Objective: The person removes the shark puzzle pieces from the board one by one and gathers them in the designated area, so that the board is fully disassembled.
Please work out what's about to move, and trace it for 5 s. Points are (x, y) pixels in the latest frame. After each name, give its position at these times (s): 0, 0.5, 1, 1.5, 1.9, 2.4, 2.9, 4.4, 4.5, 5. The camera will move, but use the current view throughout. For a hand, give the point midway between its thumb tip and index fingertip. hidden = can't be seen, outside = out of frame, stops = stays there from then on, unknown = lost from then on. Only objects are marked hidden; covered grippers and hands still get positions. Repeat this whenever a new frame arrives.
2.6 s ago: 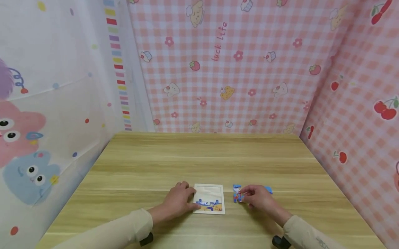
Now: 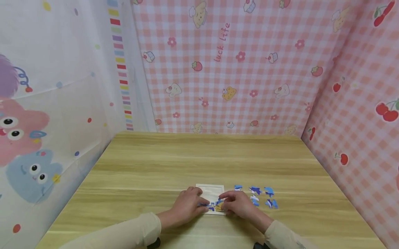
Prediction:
yellow-orange and blue corner puzzle piece: (219, 205) (236, 204) (266, 206) (275, 216) stops
dark blue, white and yellow puzzle piece: (211, 207) (211, 207) (211, 207) (211, 207) (211, 207) (211, 207) (211, 207) (213, 204) (217, 204) (252, 209)
right hand: (219, 199) (234, 197) (263, 198) (271, 206) (271, 207) (260, 197) (218, 198) (215, 199) (220, 198) (252, 203)

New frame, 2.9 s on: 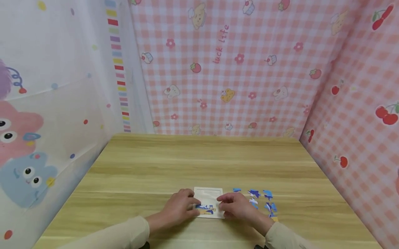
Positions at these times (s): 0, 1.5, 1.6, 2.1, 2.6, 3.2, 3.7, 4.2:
dark blue, white and yellow puzzle piece: (209, 210) (211, 208) (215, 207) (251, 213) (253, 217) stops
right hand: (217, 201) (213, 202) (219, 202) (251, 207) (253, 207) (210, 202) (201, 206) (203, 204)

